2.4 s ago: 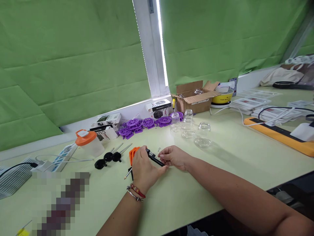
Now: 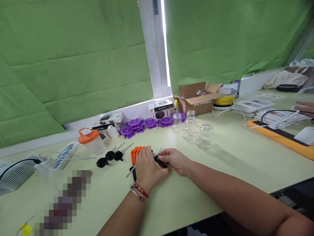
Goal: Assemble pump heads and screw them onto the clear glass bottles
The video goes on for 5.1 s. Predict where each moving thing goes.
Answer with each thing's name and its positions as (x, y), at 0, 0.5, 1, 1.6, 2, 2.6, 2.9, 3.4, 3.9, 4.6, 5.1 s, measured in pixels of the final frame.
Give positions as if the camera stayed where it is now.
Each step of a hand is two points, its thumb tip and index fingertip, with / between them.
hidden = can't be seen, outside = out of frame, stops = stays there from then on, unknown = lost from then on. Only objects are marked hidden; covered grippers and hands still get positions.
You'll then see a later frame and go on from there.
right hand: (157, 158)/(160, 156) (158, 159)/(160, 155) (158, 158)/(160, 156) (158, 157)/(160, 156) (159, 158)/(161, 155) (160, 157)/(162, 156) (160, 158)/(161, 157) (160, 159)/(161, 159) (160, 158)/(162, 158) (160, 158)/(161, 159) (158, 162)/(160, 163)

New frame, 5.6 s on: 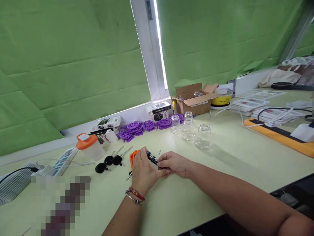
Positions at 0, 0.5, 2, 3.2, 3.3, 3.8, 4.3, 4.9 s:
black and orange assembled pump head: (151, 157) (151, 146) (157, 140) stops
black pump body with metal tube: (117, 160) (117, 160) (117, 157) (115, 157) (114, 155) (121, 153) (137, 154) (141, 156)
orange pump lever: hidden hidden (138, 156) (135, 156) (135, 156) (148, 147) (162, 141) (164, 145)
left hand: (165, 169)/(148, 148) (140, 152)/(137, 147) (119, 151)/(121, 153) (117, 157)/(116, 157) (116, 155)/(114, 155) (121, 152)/(119, 149) (134, 154)/(136, 149) (139, 151)/(141, 152)
right hand: (157, 165)/(160, 165) (162, 151)/(158, 149) (165, 140)/(163, 138) (138, 162)/(137, 162) (139, 161)/(137, 160) (148, 147)/(147, 143) (165, 143)/(166, 141) (162, 146)/(163, 144)

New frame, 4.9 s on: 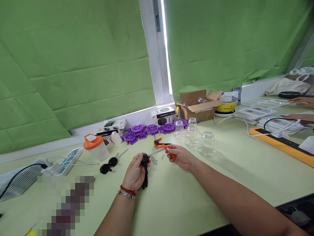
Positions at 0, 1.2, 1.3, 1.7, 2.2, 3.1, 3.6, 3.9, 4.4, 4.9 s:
black pump body with metal tube: (145, 159) (151, 161) (151, 161) (151, 160) (152, 160) (155, 162) (156, 162) (155, 164) (147, 158) (142, 157)
orange pump lever: (168, 150) (160, 153) (160, 153) (160, 153) (159, 153) (155, 157) (155, 158) (155, 159) (149, 153) (144, 151)
left hand: (143, 154)/(145, 155) (149, 155)/(152, 156) (149, 155)/(152, 156) (149, 155)/(151, 155) (149, 157)/(154, 156) (154, 162)/(154, 155) (152, 160)/(156, 152) (149, 157)/(156, 154) (142, 154)/(148, 152) (138, 153)/(142, 152)
right hand: (166, 150)/(167, 149) (163, 156)/(163, 153) (163, 156)/(163, 153) (163, 157)/(163, 152) (163, 157)/(162, 152) (162, 161)/(160, 155) (161, 162)/(159, 156) (161, 163)/(159, 157) (164, 157)/(162, 151) (157, 165)/(157, 168)

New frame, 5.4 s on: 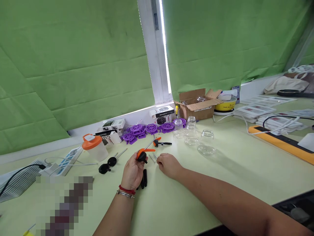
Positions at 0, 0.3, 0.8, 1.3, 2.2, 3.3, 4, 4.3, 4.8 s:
black pump body with metal tube: (142, 156) (143, 156) (143, 157) (143, 157) (158, 168) (162, 171) (160, 170) (158, 169) (141, 154)
orange pump lever: (144, 150) (144, 151) (145, 150) (146, 151) (160, 163) (162, 166) (152, 156) (148, 152) (142, 146)
left hand: (137, 152)/(142, 152) (138, 152)/(142, 151) (138, 152)/(142, 152) (139, 152)/(143, 152) (154, 160)/(161, 158) (161, 161)/(167, 169) (158, 162)/(164, 166) (156, 159)/(160, 160) (137, 153)/(139, 149)
right hand: (162, 164)/(158, 166) (161, 164)/(158, 166) (162, 164)/(158, 163) (165, 158)/(161, 155) (164, 156)/(162, 153) (163, 157)/(159, 160) (161, 163)/(157, 167) (161, 163)/(154, 166) (156, 172)/(151, 169)

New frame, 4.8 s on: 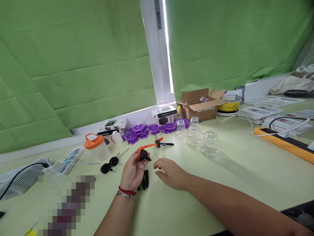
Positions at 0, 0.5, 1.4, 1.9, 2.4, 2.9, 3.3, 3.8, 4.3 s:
orange pump lever: (144, 147) (139, 147) (145, 147) (146, 148) (147, 147) (147, 147) (148, 148) (143, 152) (141, 155)
black pump nozzle: (147, 178) (150, 175) (162, 160) (161, 162) (162, 160) (161, 161) (160, 161) (158, 169) (160, 171)
left hand: (139, 153)/(141, 149) (136, 154)/(138, 150) (140, 154)/(144, 150) (142, 155)/(146, 151) (142, 155)/(140, 149) (141, 154)/(142, 155) (147, 157)/(144, 152) stops
right hand: (158, 173)/(153, 170) (151, 182)/(150, 177) (163, 164)/(157, 160) (162, 165)/(157, 162) (161, 162)/(158, 162) (161, 163)/(157, 162) (159, 164)/(157, 163) (155, 167)/(156, 169) (156, 164)/(155, 162)

